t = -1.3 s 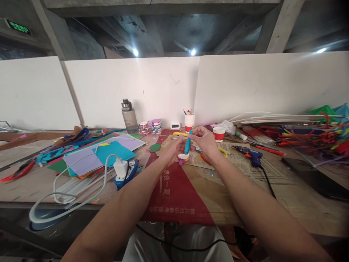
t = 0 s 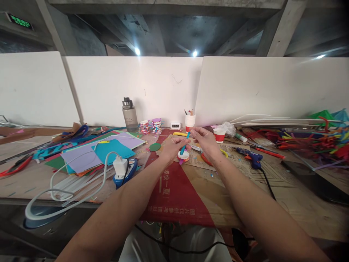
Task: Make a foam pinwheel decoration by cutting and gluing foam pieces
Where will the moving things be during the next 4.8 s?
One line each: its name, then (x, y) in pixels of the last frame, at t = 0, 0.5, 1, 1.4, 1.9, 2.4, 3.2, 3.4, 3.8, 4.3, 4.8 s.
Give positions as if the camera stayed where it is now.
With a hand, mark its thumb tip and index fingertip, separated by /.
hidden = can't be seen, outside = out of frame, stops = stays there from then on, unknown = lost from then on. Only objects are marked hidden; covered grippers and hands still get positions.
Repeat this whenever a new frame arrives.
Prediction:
right hand: (190, 130)/(189, 131) (188, 134)/(188, 136) (189, 134)/(189, 135) (192, 131)/(192, 134) (187, 136)/(188, 139) (188, 136)/(189, 140) (189, 135)/(189, 139) (189, 134)/(189, 138) (195, 128)/(192, 132) (189, 136)/(188, 140) (192, 132)/(192, 136)

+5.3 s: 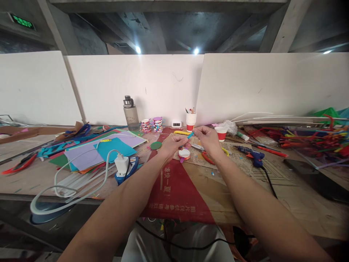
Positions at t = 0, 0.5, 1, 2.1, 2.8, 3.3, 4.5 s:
blue foam strip: (190, 136) (190, 135) (191, 135) (192, 133) (192, 133) (192, 134) (181, 131)
left hand: (191, 139)/(189, 144) (191, 139)/(188, 145) (190, 139)/(188, 144) (189, 139)/(188, 143) (188, 139)/(188, 143) (188, 139)/(187, 144) (173, 128)/(171, 130)
right hand: (193, 129)/(192, 133) (195, 129)/(193, 132) (197, 128)/(195, 130) (200, 125)/(199, 129) (201, 125)/(199, 128) (201, 126)/(199, 129) (190, 134)/(190, 137)

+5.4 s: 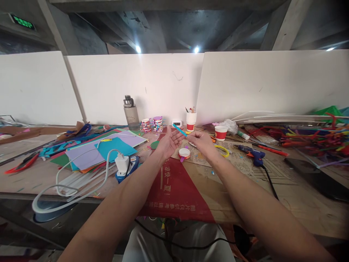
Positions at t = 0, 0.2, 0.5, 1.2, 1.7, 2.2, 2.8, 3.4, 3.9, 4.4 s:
blue foam strip: (179, 130) (176, 132) (175, 132) (175, 131) (175, 132) (174, 133) (170, 132) (172, 132) (174, 133) (176, 133)
scissors with red and yellow handles: (210, 151) (210, 151) (210, 151) (210, 151) (210, 151) (210, 151) (210, 151) (206, 144) (201, 141) (199, 146)
left hand: (171, 126)/(179, 131) (182, 131)/(181, 134) (178, 128)/(177, 131) (163, 122)/(168, 127) (173, 125)/(174, 128) (174, 127)/(173, 129) (169, 128)/(170, 131) (172, 128)/(174, 132) (173, 128)/(177, 132) (175, 128)/(179, 130)
right hand: (187, 137)/(187, 140) (185, 139)/(185, 142) (184, 140)/(184, 142) (185, 139)/(185, 142) (182, 140)/(183, 143) (191, 134)/(190, 137) (204, 146)/(203, 142) (205, 147)/(205, 143) (198, 150)/(195, 143) (195, 151)/(199, 154)

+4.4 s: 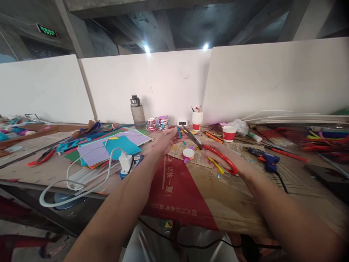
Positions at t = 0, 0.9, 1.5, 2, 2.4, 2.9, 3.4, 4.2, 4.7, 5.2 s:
blue foam strip: (179, 132) (181, 135) (181, 137) (180, 139) (179, 140) (179, 140) (182, 141) (189, 147) (190, 146) (203, 139)
scissors with red and yellow handles: (203, 147) (204, 148) (203, 148) (203, 149) (203, 149) (206, 146) (218, 152) (223, 153) stops
left hand: (179, 127)/(183, 130) (182, 131)/(185, 134) (183, 131)/(183, 138) (183, 132)/(183, 138) (183, 132)/(183, 139) (183, 131)/(182, 138) (183, 127)/(183, 133) (192, 132)/(192, 138) (193, 132)/(191, 138) (197, 136)/(197, 144)
right hand: (199, 152)/(203, 156) (198, 152)/(203, 157) (199, 151)/(205, 158) (198, 153)/(207, 162) (198, 152)/(205, 160) (201, 147)/(206, 157) (221, 150)/(222, 147) (194, 152)/(187, 148) (192, 151)/(190, 154) (207, 138)/(210, 138)

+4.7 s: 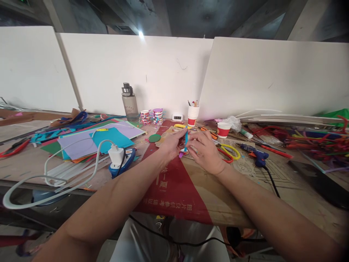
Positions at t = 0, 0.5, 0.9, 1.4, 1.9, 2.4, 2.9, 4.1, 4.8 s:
blue foam strip: (186, 140) (199, 134) (193, 139) (193, 134) (197, 135) (197, 138) (197, 138) (198, 140) (201, 137)
left hand: (190, 127)/(187, 133) (194, 131)/(193, 139) (198, 133)/(192, 141) (198, 135)/(193, 142) (199, 140)/(194, 145) (197, 143)/(193, 148) (196, 144)/(193, 148) (198, 146)/(194, 149) (205, 145)/(199, 148)
right hand: (188, 146)/(186, 149) (204, 133)/(207, 133) (196, 143)/(194, 147) (194, 143)/(196, 143) (196, 139)/(201, 139) (195, 140)/(199, 142) (195, 140)/(199, 142) (196, 141)/(201, 137) (199, 140)/(203, 134)

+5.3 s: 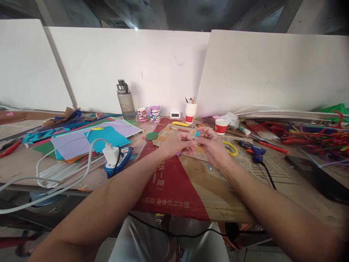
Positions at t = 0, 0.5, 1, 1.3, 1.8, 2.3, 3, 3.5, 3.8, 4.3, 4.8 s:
blue foam strip: (197, 135) (197, 133) (197, 133) (196, 138) (194, 135) (191, 136) (182, 131) (178, 130) (178, 133) (173, 130) (170, 130)
scissors with red and yellow handles: (217, 146) (217, 146) (217, 146) (217, 146) (217, 146) (217, 146) (217, 146) (216, 142) (217, 127) hidden (227, 144)
left hand: (200, 143)/(194, 147) (201, 142)/(193, 145) (200, 141)/(193, 145) (201, 143)/(193, 147) (195, 136)/(190, 140) (195, 132)/(189, 135) (186, 129)/(181, 133) (184, 129)/(177, 130) (182, 127)/(174, 129) (176, 125)/(170, 128) (174, 127)/(169, 128)
right hand: (195, 138)/(198, 131) (194, 136)/(195, 128) (195, 135)/(193, 130) (196, 134)/(196, 134) (197, 133)/(199, 134) (191, 139)/(194, 139) (217, 141)/(219, 137) (215, 144)/(215, 138) (203, 136)/(202, 132) (199, 142)/(205, 151) (199, 146)/(209, 159)

